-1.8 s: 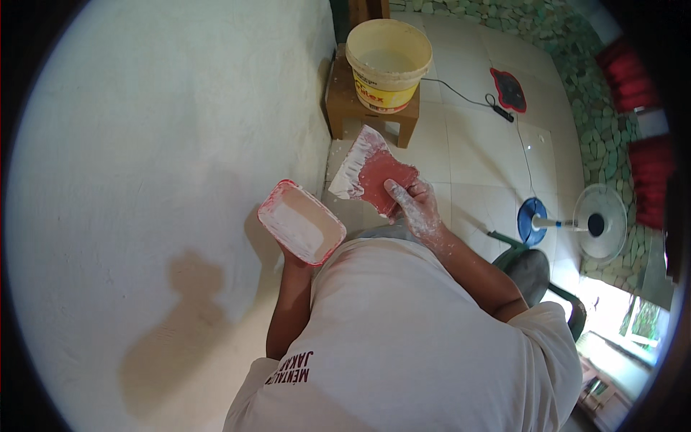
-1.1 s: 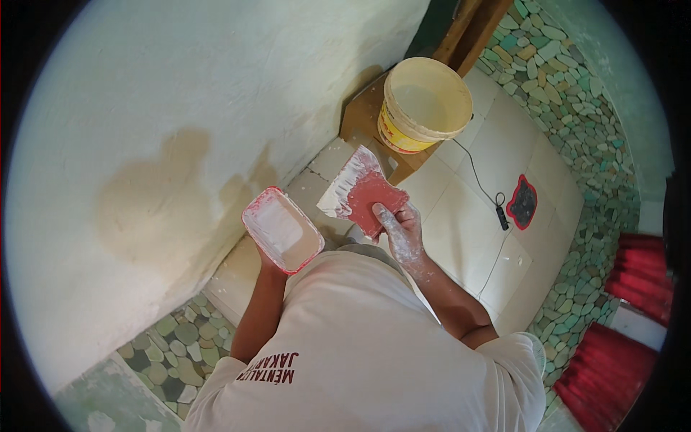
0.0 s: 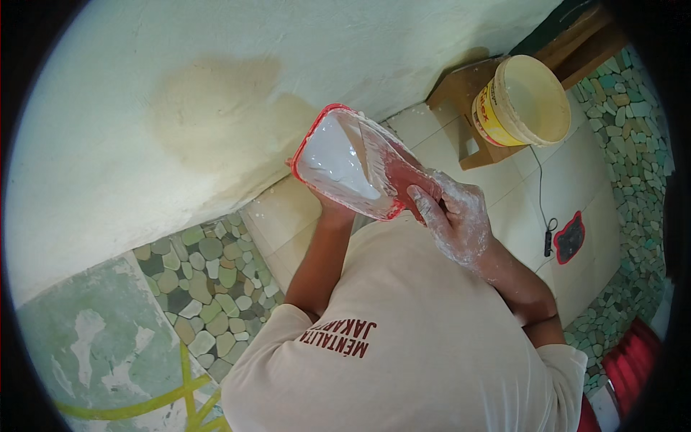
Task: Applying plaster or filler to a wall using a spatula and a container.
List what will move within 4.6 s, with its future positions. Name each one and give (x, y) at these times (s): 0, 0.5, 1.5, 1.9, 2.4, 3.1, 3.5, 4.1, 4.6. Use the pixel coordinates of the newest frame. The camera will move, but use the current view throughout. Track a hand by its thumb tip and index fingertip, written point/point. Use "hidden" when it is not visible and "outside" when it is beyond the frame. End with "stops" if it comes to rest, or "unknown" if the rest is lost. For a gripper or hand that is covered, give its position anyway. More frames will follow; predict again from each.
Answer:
red plastic plaster container: (345, 162) (351, 159) (369, 153) (301, 166) (256, 152) (435, 179) (414, 263) (422, 243) (432, 247)
red plastic spatula: (395, 168) (398, 167) (445, 140) (502, 130) (492, 149) (430, 157) (413, 166) (407, 169) (454, 121)
left hand: (320, 156)/(331, 123) (276, 170)/(325, 114) (375, 162)/(349, 120) (274, 145)/(309, 120) (244, 113)/(301, 118) (432, 104)/(456, 166) (411, 182)/(432, 235) (416, 179)/(434, 224) (425, 182)/(442, 230)
right hand: (418, 194)/(413, 179) (425, 197)/(420, 179) (467, 158)/(453, 156) (522, 153)/(510, 139) (502, 169)/(500, 159) (433, 165)/(432, 161) (422, 159)/(421, 159) (415, 165)/(412, 165) (456, 131)/(452, 135)

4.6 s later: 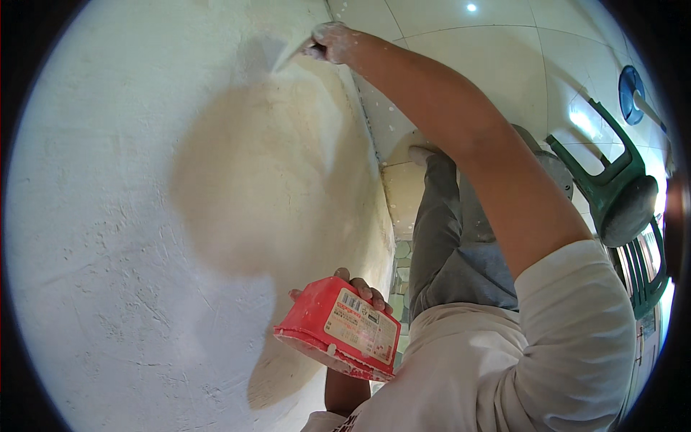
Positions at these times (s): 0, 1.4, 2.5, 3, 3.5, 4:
red plastic plaster container: (339, 328) (339, 331) (340, 325) (347, 323) stops
red plastic spatula: (295, 53) (287, 42) (362, 53) (312, 65) (300, 117) (303, 33)
left hand: (299, 290)/(350, 281) (298, 293)/(347, 286) (304, 285)/(352, 269) (306, 290)/(356, 270) (318, 288)/(360, 273) (314, 289)/(355, 274)
right hand: (308, 51)/(315, 53) (294, 41)/(297, 34) (390, 52)/(373, 58) (320, 80)/(321, 80) (315, 134)/(310, 123) (312, 46)/(318, 43)

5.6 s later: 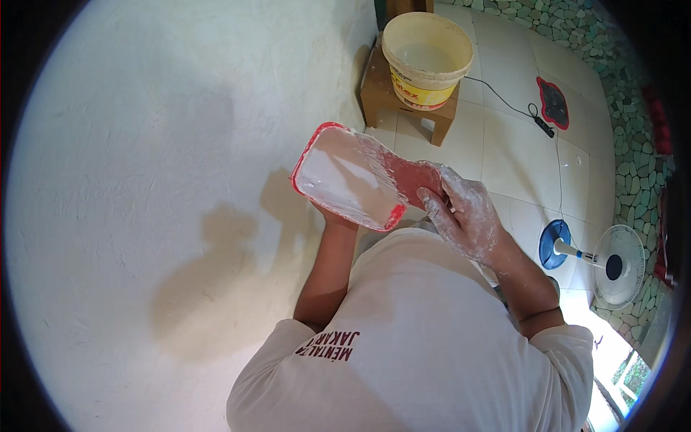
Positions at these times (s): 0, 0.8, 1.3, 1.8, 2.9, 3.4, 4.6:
red plastic plaster container: (348, 177) (348, 168) (317, 182) (286, 197) (268, 238) (282, 213) (314, 211)
red plastic spatula: (399, 175) (386, 179) (346, 189) (336, 201) (371, 136) (361, 151) (318, 144)
left hand: (305, 170)/(329, 141) (283, 202)/(300, 136) unknown
right hand: (427, 195)/(422, 175) (427, 205)/(416, 178) (382, 217)/(372, 193) (364, 215)/(359, 194) (385, 142)/(383, 138) (365, 157)/(365, 155) (321, 141)/(323, 143)

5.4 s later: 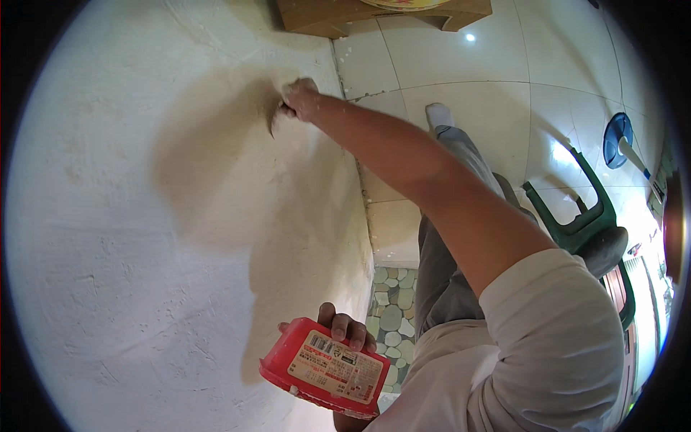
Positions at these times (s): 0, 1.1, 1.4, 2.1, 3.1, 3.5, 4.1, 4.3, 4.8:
red plastic plaster container: (325, 367) (320, 360) (317, 358) (306, 330) (305, 330) (322, 366) (291, 369) (288, 368) (285, 391)
red plastic spatula: (279, 113) (306, 122) (264, 93) (392, 171) (493, 380) outside outside outside outside
left hand: (281, 333)/(325, 323) (280, 320)/(322, 311) (278, 323)/(319, 313) (282, 313)/(317, 291) (270, 321)/(296, 317) (283, 371)/(283, 362) (250, 373)/(233, 363) (250, 371)/(234, 362) (263, 393)/(243, 377)
right hand: (280, 92)/(280, 98) (297, 96)/(299, 104) (271, 66)/(269, 77) (407, 167)/(404, 172) (516, 386)/(504, 364) outside outside outside outside

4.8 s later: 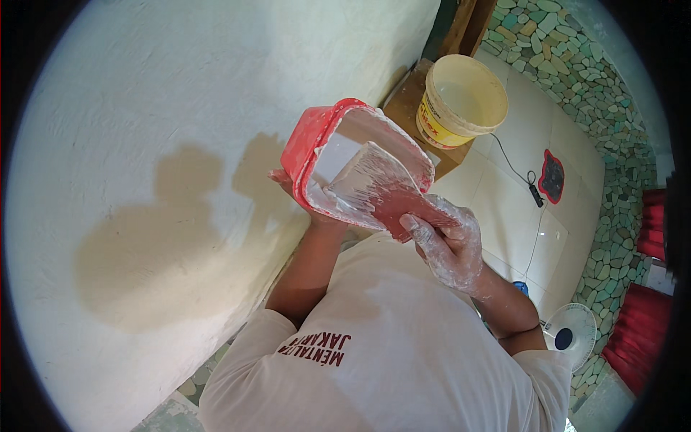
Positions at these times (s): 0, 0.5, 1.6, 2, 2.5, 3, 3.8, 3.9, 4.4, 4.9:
red plastic plaster container: (351, 162) (321, 162) (295, 169) (287, 171) (270, 213) (270, 220) (404, 299) (396, 307) (363, 302) (374, 283)
red plastic spatula: (383, 192) (376, 180) (292, 197) (309, 179) (385, 163) (396, 178) (383, 176) (382, 175) (372, 132) (371, 138)
left hand: (276, 172)/(309, 133) (248, 178)/(295, 135) unknown
right hand: (407, 219)/(399, 209) (395, 211)/(388, 224) (310, 231)/(300, 214) (318, 210)/(312, 203) (400, 187)/(391, 186) (402, 186)/(399, 188) (383, 179)/(384, 186) (384, 177)/(385, 183) (379, 127)/(377, 129) (374, 129)/(364, 131)

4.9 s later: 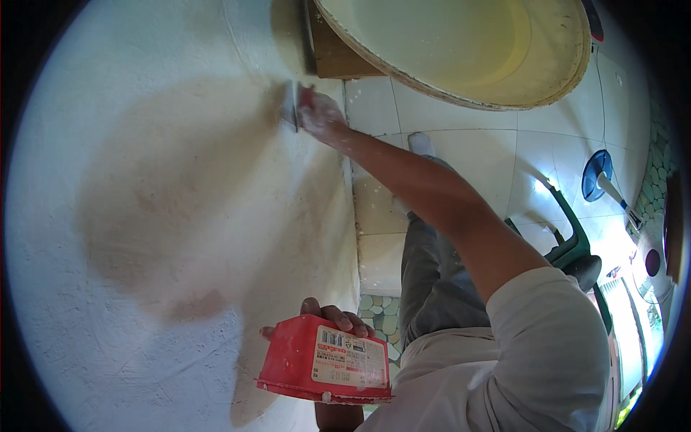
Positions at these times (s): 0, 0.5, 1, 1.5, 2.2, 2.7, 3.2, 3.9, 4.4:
red plastic plaster container: (326, 360) (321, 354) (314, 358) (313, 323) (441, 210) (501, 191) (494, 148) (383, 243) hidden
red plastic spatula: (302, 104) (305, 90) (371, 101) (449, 207) (591, 330) (641, 311) (653, 311) hidden hidden
left hand: (265, 332)/(318, 316) (266, 323)/(316, 310) (265, 319)/(312, 313) (285, 302)/(316, 283) (378, 195)/(422, 135) (426, 152)/(458, 87) (279, 146)/outside (211, 323)/(272, 97) unknown
right hand: (295, 94)/(291, 102) (306, 85)/(300, 91) (374, 102)/(366, 98) (476, 233)/(458, 230) (597, 354)/(597, 337) (629, 341)/(647, 320) (642, 346)/(645, 323) unknown

